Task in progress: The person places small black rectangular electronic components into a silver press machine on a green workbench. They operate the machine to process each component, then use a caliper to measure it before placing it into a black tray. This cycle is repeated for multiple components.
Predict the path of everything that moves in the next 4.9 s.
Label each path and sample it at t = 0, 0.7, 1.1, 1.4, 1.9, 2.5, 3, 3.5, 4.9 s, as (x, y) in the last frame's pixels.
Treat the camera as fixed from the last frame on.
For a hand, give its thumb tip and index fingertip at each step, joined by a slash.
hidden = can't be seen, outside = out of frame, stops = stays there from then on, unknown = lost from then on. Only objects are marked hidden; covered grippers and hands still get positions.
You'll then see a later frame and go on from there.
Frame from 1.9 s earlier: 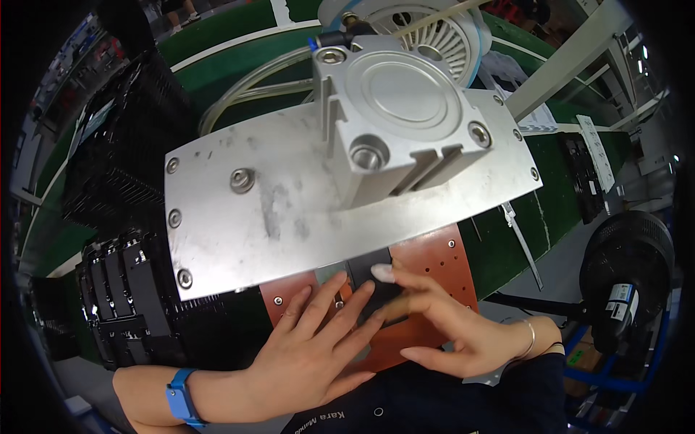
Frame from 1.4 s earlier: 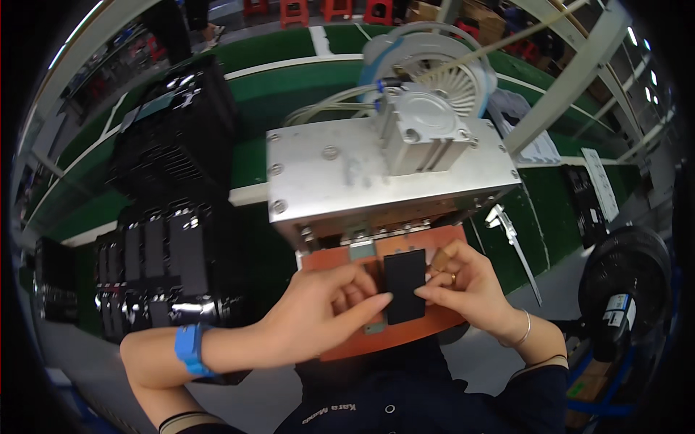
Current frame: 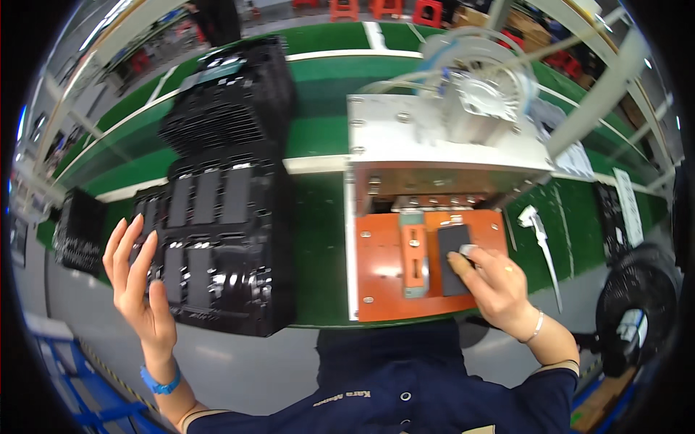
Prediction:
black rectangular battery cell: (455, 259) (437, 270) (437, 271) (439, 268) (432, 247) (431, 257) (431, 262) (431, 267) (431, 268)
left hand: (157, 276)/(152, 233) (410, 347)/(435, 295) (409, 345)/(435, 295) (412, 345)/(436, 294) (413, 328)/(432, 273) (413, 333)/(432, 283) stops
right hand: (468, 275)/(455, 258) (443, 249)/(437, 233) (439, 255)/(430, 238) (453, 296)/(456, 263) (442, 287)/(445, 257) (445, 291)/(446, 263) stops

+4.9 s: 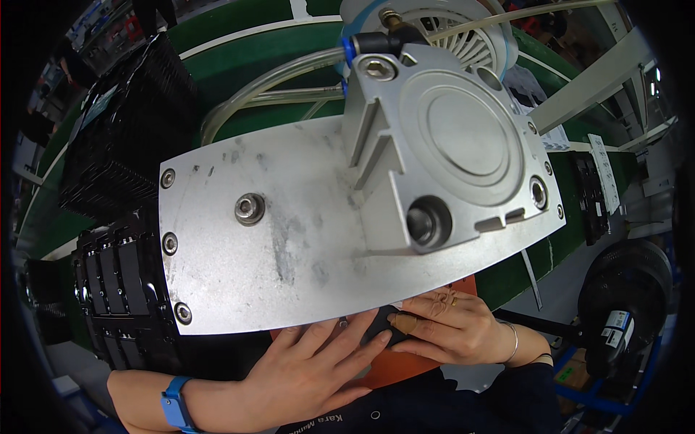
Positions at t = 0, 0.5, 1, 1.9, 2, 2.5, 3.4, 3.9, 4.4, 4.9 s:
black rectangular battery cell: (380, 322) (379, 326) (386, 307) (343, 361) (338, 346) (312, 323) (311, 328) (311, 328) (309, 327) (313, 332)
silver digital caliper: (529, 271) (529, 271) (529, 271) (529, 271) (529, 271) (545, 264) (463, 339) (462, 337) (452, 347) (449, 331)
left hand: (364, 395)/(382, 344) (364, 395)/(381, 345) (371, 389)/(390, 351) (348, 361)/(349, 359) (349, 350)/(354, 337) (336, 322)/(344, 301) (339, 326)/(345, 310) (340, 328)/(347, 310) (335, 324)/(337, 308) (345, 332)/(353, 316)
right hand: (399, 351)/(398, 318) (398, 350)/(395, 321) (412, 303)/(413, 267) (473, 291)/(489, 277) (526, 248)/(540, 226) (533, 261)/(548, 235) (442, 326)/(467, 296) (443, 324)/(468, 294) (436, 342)/(461, 312) (441, 331)/(466, 300)

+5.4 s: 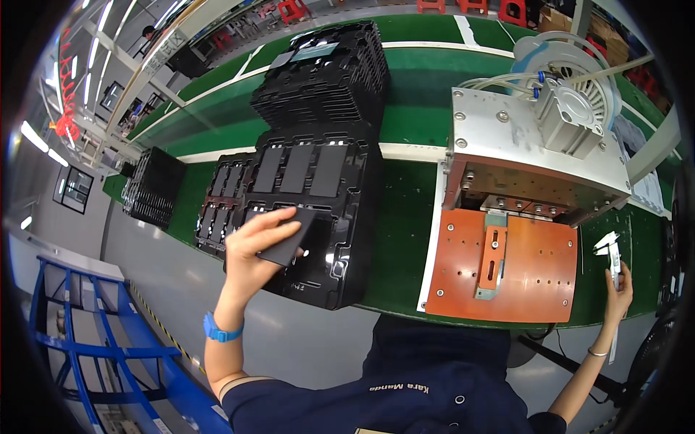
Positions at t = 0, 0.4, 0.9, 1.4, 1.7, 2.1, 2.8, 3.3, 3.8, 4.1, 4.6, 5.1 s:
black rectangular battery cell: (287, 235) (315, 248) (315, 248) (315, 248) (315, 248) (315, 248) (315, 248) (315, 248) hidden hidden hidden hidden
black plastic tray: (302, 206) (302, 206) (302, 206) (302, 206) (288, 210) (267, 194) (235, 195) (223, 202) stops
black rectangular battery cell: hidden hidden hidden hidden hidden hidden (324, 177) (324, 177) (324, 177) (330, 175) (323, 177) (502, 273)
black rectangular battery cell: hidden hidden hidden hidden hidden hidden (269, 172) (269, 172) (269, 172) (278, 165) (276, 168) (347, 200)
left hand: (297, 249)/(298, 222) (310, 281)/(313, 236) (238, 231)/(238, 229) (226, 227)/(234, 220) (215, 256)/(226, 241) (216, 244)/(208, 223) (206, 233)/(197, 235) (252, 244)/(238, 226) (269, 179)/(252, 170) (289, 165)/(262, 165) (277, 156)/(259, 169) (341, 196)/(315, 208)
right hand: (611, 273)/(621, 262) (604, 262)/(613, 255) (568, 278)/(578, 261) (348, 230)/(331, 217) (342, 223)/(328, 208) (389, 223)/(372, 205) (395, 224)/(389, 219) (398, 228)/(389, 224) (350, 154)/(340, 148) (335, 161)/(331, 160) (334, 164)/(334, 161) (509, 275)/(503, 261)

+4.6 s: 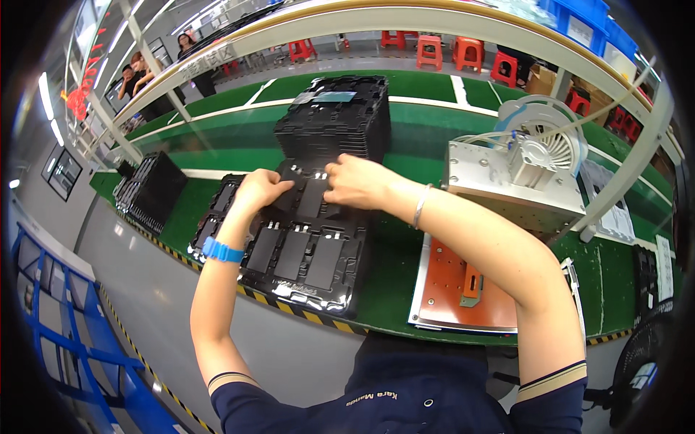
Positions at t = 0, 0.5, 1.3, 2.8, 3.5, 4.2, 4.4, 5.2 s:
black rectangular battery cell: (336, 203) (482, 275) (491, 297) (493, 292) (488, 273) (484, 296) (484, 296) (500, 269)
black rectangular battery cell: (288, 193) (354, 225) (359, 216) stops
left hand: (290, 182)/(271, 192) (348, 221)/(325, 229) (446, 358)/(481, 318) unknown
right hand: (342, 196)/(342, 193) (487, 283)/(482, 270) (497, 285)/(495, 268) (505, 285)/(502, 268) (492, 306)/(497, 284) (492, 313)/(496, 291) (491, 312)/(497, 291) (508, 283)/(516, 266)

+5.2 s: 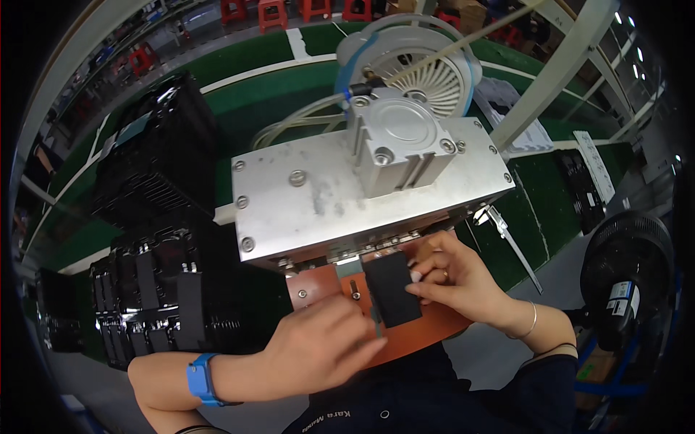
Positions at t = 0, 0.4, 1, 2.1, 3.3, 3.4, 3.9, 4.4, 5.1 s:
black rectangular battery cell: (393, 289) (270, 319) (130, 282) hidden hidden hidden hidden hidden hidden
black rectangular battery cell: (190, 301) (190, 301) (209, 313) (393, 317) (392, 314) (390, 309) (382, 287) (382, 298) (389, 301)
left hand: (376, 351)/(371, 323) (247, 313)/(245, 314) (144, 297)/(130, 271) (377, 388)/(397, 336) (378, 391)/(394, 337) (379, 390)/(392, 333) (376, 374)/(387, 320) (374, 375)/(385, 325) (378, 329)/(365, 334)
right hand: (413, 291)/(416, 264) (347, 338)/(338, 316) (219, 295)/(196, 291) (401, 295)/(388, 279) (410, 349)/(407, 318) (408, 349)/(404, 319) (402, 325)/(399, 298) (403, 325)/(396, 302) (406, 316)/(414, 289)

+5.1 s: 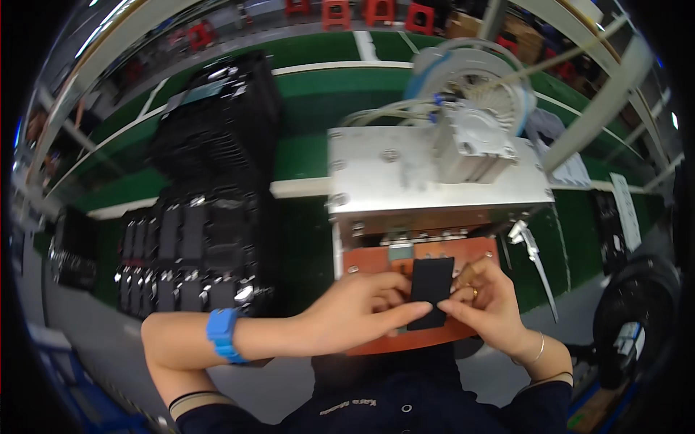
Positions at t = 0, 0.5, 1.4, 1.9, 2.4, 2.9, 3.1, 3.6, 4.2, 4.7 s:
black rectangular battery cell: (430, 292) (231, 219) (242, 216) hidden hidden hidden hidden hidden hidden hidden
black rectangular battery cell: (193, 232) (200, 226) (209, 218) (249, 209) (238, 217) stops
black rectangular battery cell: (221, 297) (221, 297) (227, 311) (219, 307) (434, 295) (430, 301) stops
left hand: (423, 309)/(407, 315) (223, 220)/(221, 207) (217, 222)/(193, 191) (243, 197)/(233, 207) (371, 312)/(367, 292) (401, 375)/(430, 324) stops
right hand: (444, 306)/(457, 282) (385, 363)/(383, 346) (209, 312)/(207, 303) (233, 320)/(227, 310) (460, 305)/(452, 295) (438, 282)/(429, 262) (440, 282)/(430, 258) (450, 279)/(442, 264) (456, 283)/(448, 267) (452, 300)/(452, 271)

